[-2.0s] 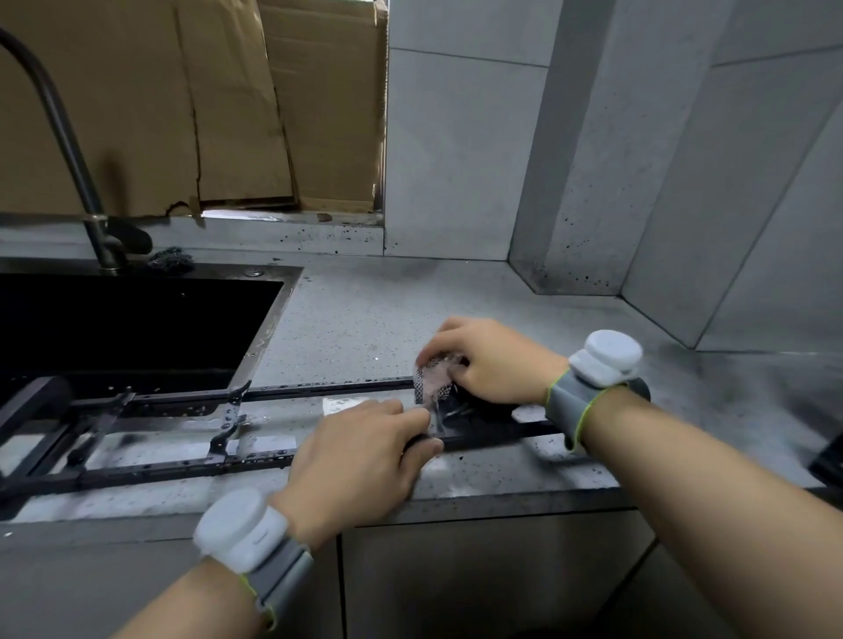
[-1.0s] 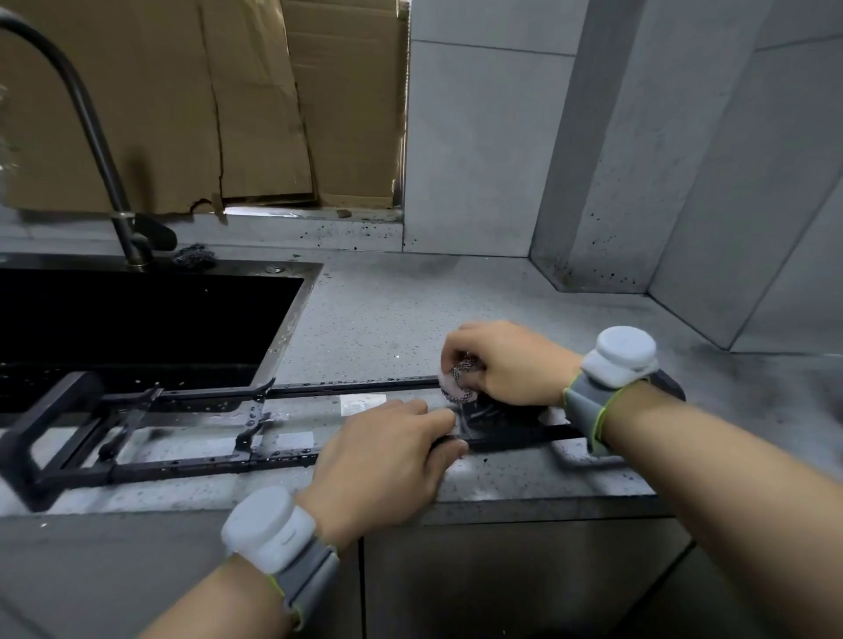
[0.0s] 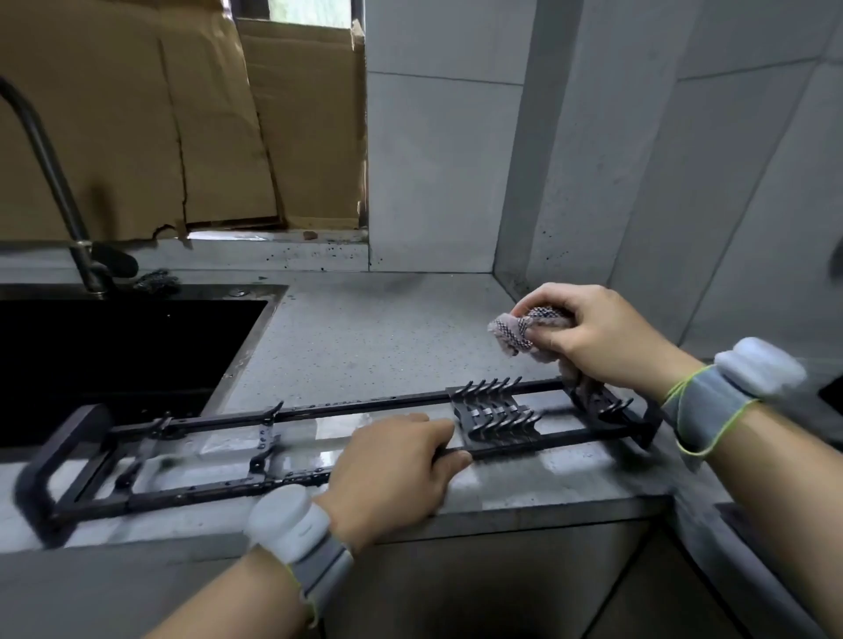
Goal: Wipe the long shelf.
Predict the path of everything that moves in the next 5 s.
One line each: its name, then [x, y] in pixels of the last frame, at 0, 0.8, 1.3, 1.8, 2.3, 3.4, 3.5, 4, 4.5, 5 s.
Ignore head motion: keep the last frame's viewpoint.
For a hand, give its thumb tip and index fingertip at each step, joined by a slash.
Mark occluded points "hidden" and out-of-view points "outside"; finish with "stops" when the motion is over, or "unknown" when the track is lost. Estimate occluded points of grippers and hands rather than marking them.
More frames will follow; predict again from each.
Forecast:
long black shelf rack: [358, 439] [445, 429] [469, 424] [479, 429] [474, 424] [477, 422] [476, 418] [481, 390] stops
pinkish-gray cleaning cloth: [533, 335] [568, 373] [546, 320] [407, 388] [434, 398] [537, 394] [540, 353] [438, 410] [438, 429] [440, 426]
left hand: [471, 448]/[428, 454] [571, 437]/[531, 441] [536, 427]/[498, 417] [414, 465]/[369, 434] [406, 455]/[380, 432] [415, 455]/[393, 423] [414, 448]/[392, 416] [415, 423]/[413, 394] stops
right hand: [523, 329]/[517, 322] [568, 349]/[575, 358] [536, 309]/[518, 305] [408, 373]/[388, 368] [448, 386]/[427, 385] [533, 361]/[513, 362] [544, 328]/[517, 322] [425, 393]/[427, 395] [442, 415]/[437, 408] [434, 421]/[437, 410]

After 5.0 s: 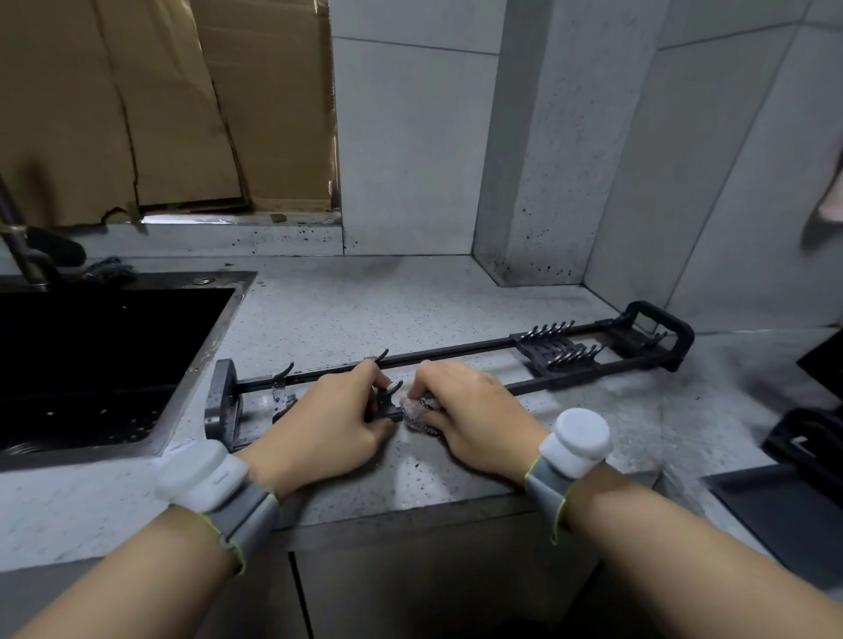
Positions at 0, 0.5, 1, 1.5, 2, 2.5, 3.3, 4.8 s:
long black shelf rack: [458, 375] [457, 376] [462, 375] [498, 368] stops
pinkish-gray cleaning cloth: [421, 414] [536, 390] [497, 345] [496, 387] [417, 411] [462, 403] [410, 366] [426, 392]
left hand: [395, 412]/[394, 377] [397, 414]/[394, 377] [397, 416]/[394, 378] [418, 390]/[418, 379] [354, 412]/[336, 410] [348, 408]/[327, 416] stops
right hand: [415, 408]/[418, 396] [569, 377]/[541, 382] [484, 321]/[486, 315] [484, 370]/[478, 360] [412, 407]/[414, 402] [481, 406]/[457, 392] [404, 345]/[386, 353] [428, 380]/[417, 386]

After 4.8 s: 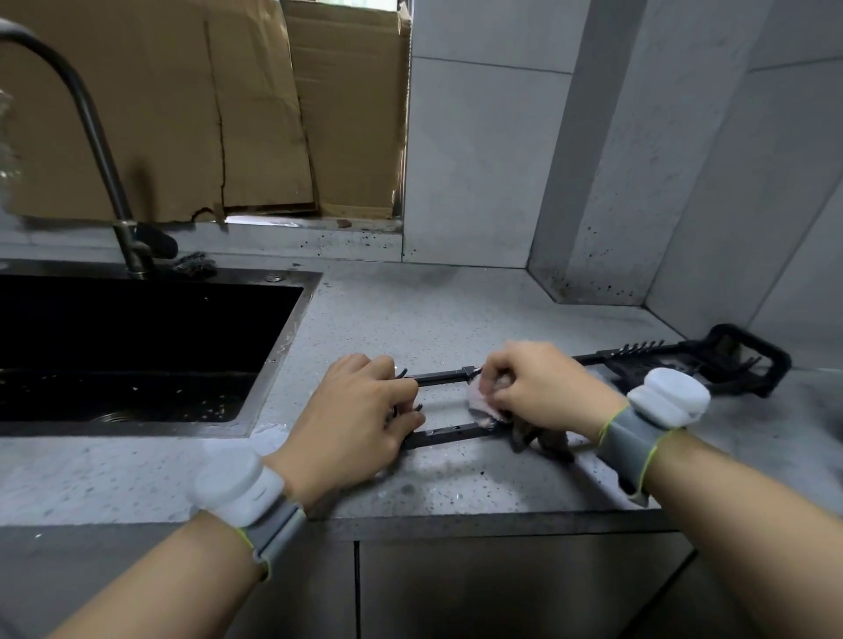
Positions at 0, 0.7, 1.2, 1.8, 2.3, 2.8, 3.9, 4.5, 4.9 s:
long black shelf rack: [566, 389] [565, 390] [565, 385] [566, 387] [566, 389] [571, 392] [516, 386] [418, 333] [471, 322]
pinkish-gray cleaning cloth: [493, 402] [490, 382] [414, 370] [421, 384] [534, 322] [426, 445] [395, 438] [390, 393] [530, 339]
left hand: [422, 413]/[399, 417] [420, 414]/[397, 419] [420, 413]/[397, 416] [421, 411]/[398, 417] [392, 409]/[402, 400] [374, 416]/[396, 408] [299, 413]/[323, 407] [307, 414]/[312, 420] [489, 422]/[446, 415]
right hand: [495, 390]/[484, 396] [478, 359]/[477, 361] [415, 366]/[392, 350] [417, 371]/[412, 364] [519, 311]/[520, 293] [417, 424]/[431, 420] [404, 433]/[389, 411] [410, 379]/[369, 373] [513, 327]/[510, 318]

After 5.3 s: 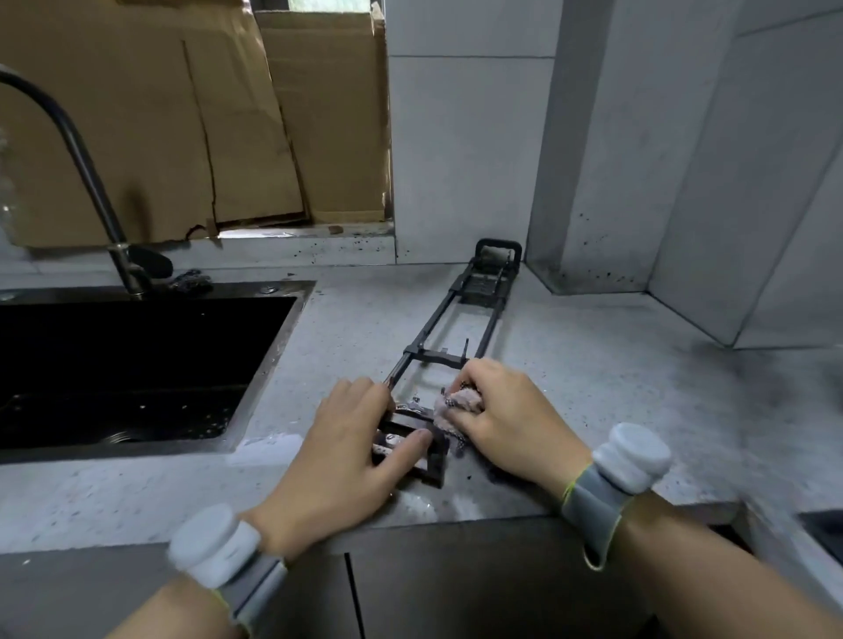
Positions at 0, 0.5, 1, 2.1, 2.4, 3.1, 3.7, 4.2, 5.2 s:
long black shelf rack: [458, 335] [439, 335] [435, 330] [430, 326] [427, 327] [424, 325] [443, 333] [443, 331] [444, 317]
pinkish-gray cleaning cloth: [457, 410] [465, 396] [412, 391] [440, 403] [366, 389] [446, 366] [482, 431] [388, 412] [478, 332]
left hand: [425, 429]/[387, 430] [427, 430]/[385, 430] [427, 435]/[379, 415] [428, 441]/[373, 405] [435, 444]/[376, 412] [434, 454]/[354, 399] [436, 451]/[363, 416] [448, 455]/[359, 418] [463, 430]/[394, 387]
right hand: [441, 406]/[452, 396] [463, 377]/[455, 380] [399, 402]/[403, 387] [422, 369]/[422, 380] [362, 389]/[359, 390] [419, 349]/[414, 337] [491, 426]/[484, 436] [370, 391]/[345, 410] [458, 307]/[460, 296]

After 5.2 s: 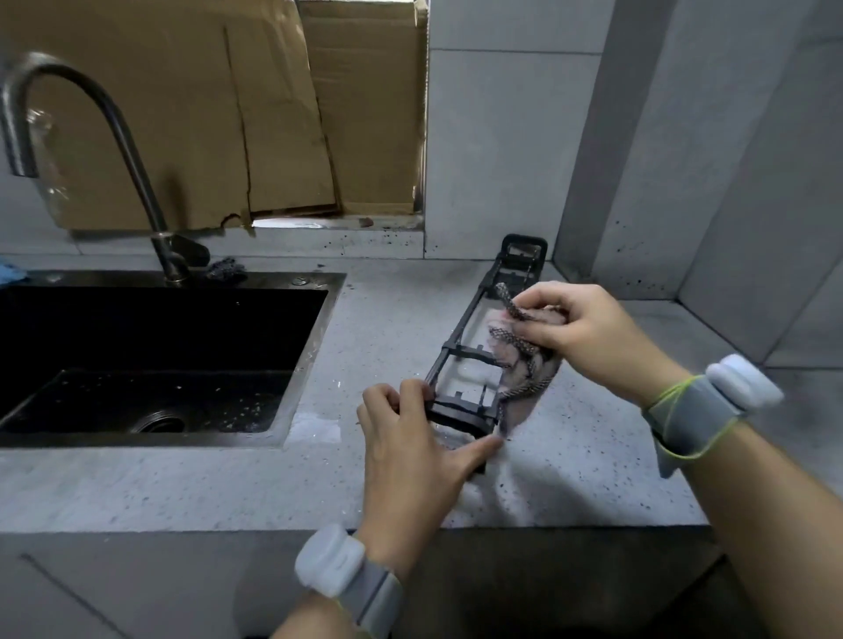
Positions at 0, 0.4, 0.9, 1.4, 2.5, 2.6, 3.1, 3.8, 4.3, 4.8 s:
long black shelf rack: [490, 335] [524, 348] [519, 346] [525, 347] [538, 360] [540, 364] [540, 370] [538, 366] stops
pinkish-gray cleaning cloth: [524, 353] [572, 408] [463, 424] [467, 429] [597, 495] [561, 489] [552, 483] [495, 475] [480, 492] [647, 473]
left hand: [505, 445]/[440, 399] [458, 445]/[464, 417] [447, 446]/[456, 403] [458, 447]/[475, 409] [479, 448]/[487, 431] [480, 449]/[489, 430] [487, 452]/[497, 437] [485, 450]/[490, 438] [460, 435]/[488, 436] [501, 441]/[517, 424]
right hand: [506, 327]/[509, 317] [550, 382]/[545, 373] [463, 416]/[463, 408] [476, 422]/[472, 412] [604, 496]/[603, 479] [579, 500]/[572, 478] [553, 519]/[548, 481] [512, 513]/[504, 472] [503, 503]/[480, 470] [675, 451]/[626, 440]

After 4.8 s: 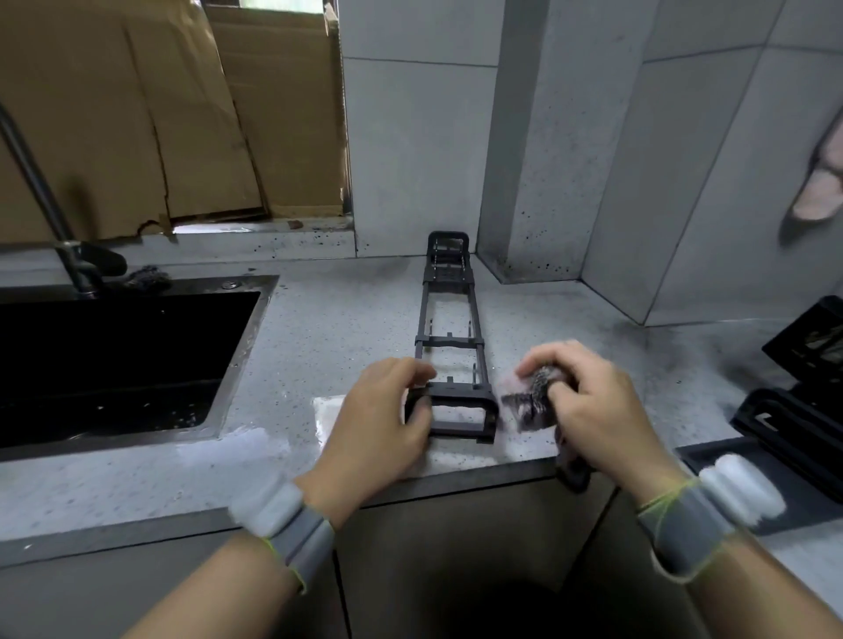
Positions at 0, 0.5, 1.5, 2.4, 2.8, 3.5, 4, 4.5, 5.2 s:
long black shelf rack: [449, 324] [440, 322] [411, 333] [471, 326] [464, 326] [455, 331] [458, 331] [464, 333] [458, 341]
pinkish-gray cleaning cloth: [537, 402] [529, 361] [414, 359] [444, 301] [293, 308] [285, 343] [351, 333] [428, 323] [483, 315]
left hand: [423, 396]/[436, 379] [447, 416]/[446, 412] [243, 399]/[230, 397] [277, 322]/[274, 309] [290, 362]/[273, 316] [285, 369]/[269, 323] [279, 371]/[266, 326] [271, 366]/[260, 321] [415, 311]/[414, 316]
right hand: [558, 382]/[519, 376] [529, 333]/[506, 346] [409, 360]/[412, 356] [444, 290]/[431, 293] [278, 256]/[273, 266] [287, 334]/[285, 324] [363, 325]/[359, 321] [421, 308]/[421, 304] [470, 285]/[468, 282]

